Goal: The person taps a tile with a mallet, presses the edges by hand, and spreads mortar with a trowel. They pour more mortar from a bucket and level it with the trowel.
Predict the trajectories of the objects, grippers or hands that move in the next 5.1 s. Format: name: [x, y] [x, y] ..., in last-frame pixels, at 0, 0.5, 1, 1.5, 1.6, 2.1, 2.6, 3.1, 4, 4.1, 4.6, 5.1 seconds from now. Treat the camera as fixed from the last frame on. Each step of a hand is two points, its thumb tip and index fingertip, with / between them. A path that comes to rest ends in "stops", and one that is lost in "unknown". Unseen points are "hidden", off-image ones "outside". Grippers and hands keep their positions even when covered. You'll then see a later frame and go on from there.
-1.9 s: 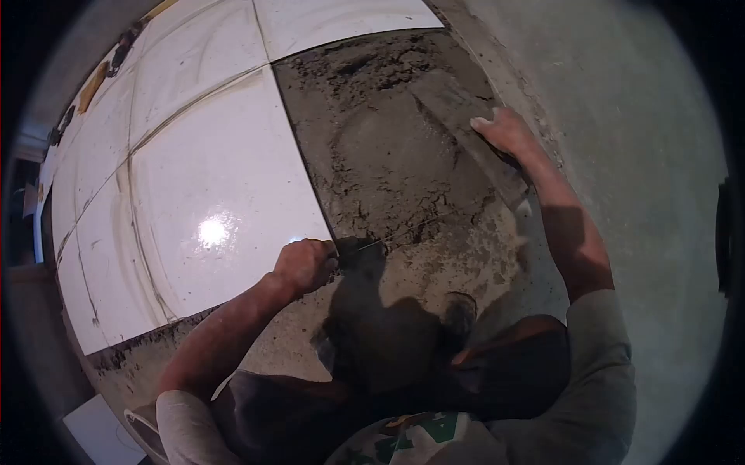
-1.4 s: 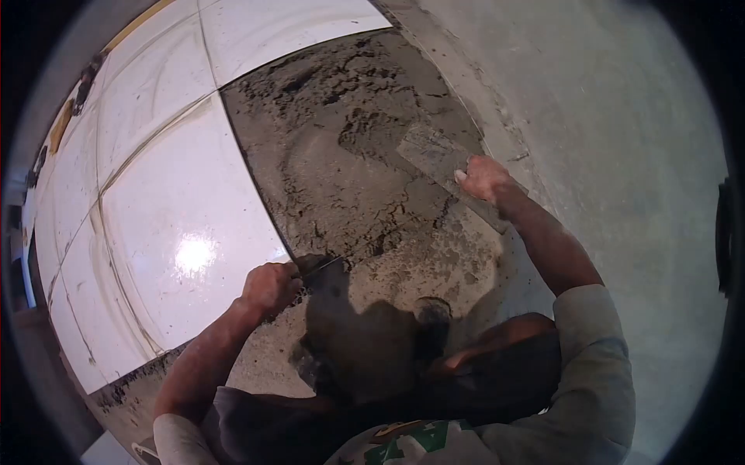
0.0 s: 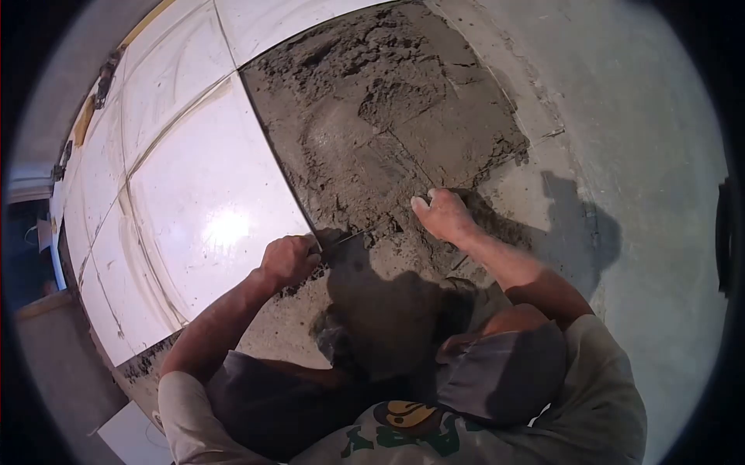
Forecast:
large rectangular mortar trowel: [410, 195] [384, 225] [466, 161] [393, 211] [393, 212] [375, 113] [469, 129] [367, 171] [490, 130] [493, 125] [511, 141] [536, 161]
left hand: [316, 259]/[312, 250] [297, 268]/[293, 260] [299, 262]/[296, 255] [296, 264]/[292, 259] [296, 268]/[293, 262] [306, 260]/[299, 253] [307, 263]/[299, 257] [317, 263]/[312, 259] [314, 250]/[306, 247] stops
right hand: [414, 203]/[430, 204] [377, 231]/[395, 221] [466, 175]/[483, 169] [388, 225]/[405, 210] [391, 224]/[406, 209] [377, 122]/[391, 108] [469, 128]/[488, 127] [358, 187]/[373, 164] [490, 136]/[503, 138] [493, 133]/[506, 135] [510, 142]/[523, 147] [538, 158]/[549, 163]

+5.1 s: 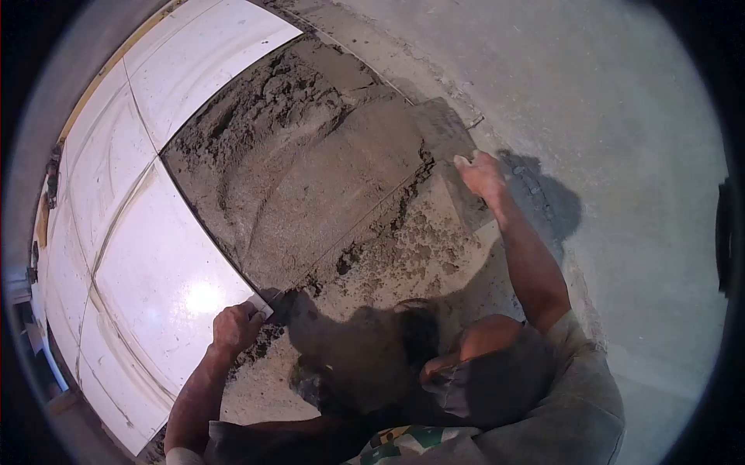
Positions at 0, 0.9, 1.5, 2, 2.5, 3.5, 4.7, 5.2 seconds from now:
large rectangular mortar trowel: [456, 163] [472, 199] [392, 216] [387, 210] [338, 232] [353, 96] [368, 90] [343, 71]
left hand: [262, 315]/[254, 315] [264, 313]/[253, 315] [267, 305]/[258, 305] [265, 307]/[255, 306] [263, 305]/[253, 304] [267, 307]/[259, 303] [282, 276]/[281, 272] [276, 243]/[269, 240]
right hand: [457, 160]/[472, 160] [477, 202]/[488, 202] [395, 220]/[409, 214] [382, 210]/[399, 205] [339, 232]/[358, 222] [358, 107]/[372, 96] [369, 103]/[382, 89] [337, 67]/[351, 64]

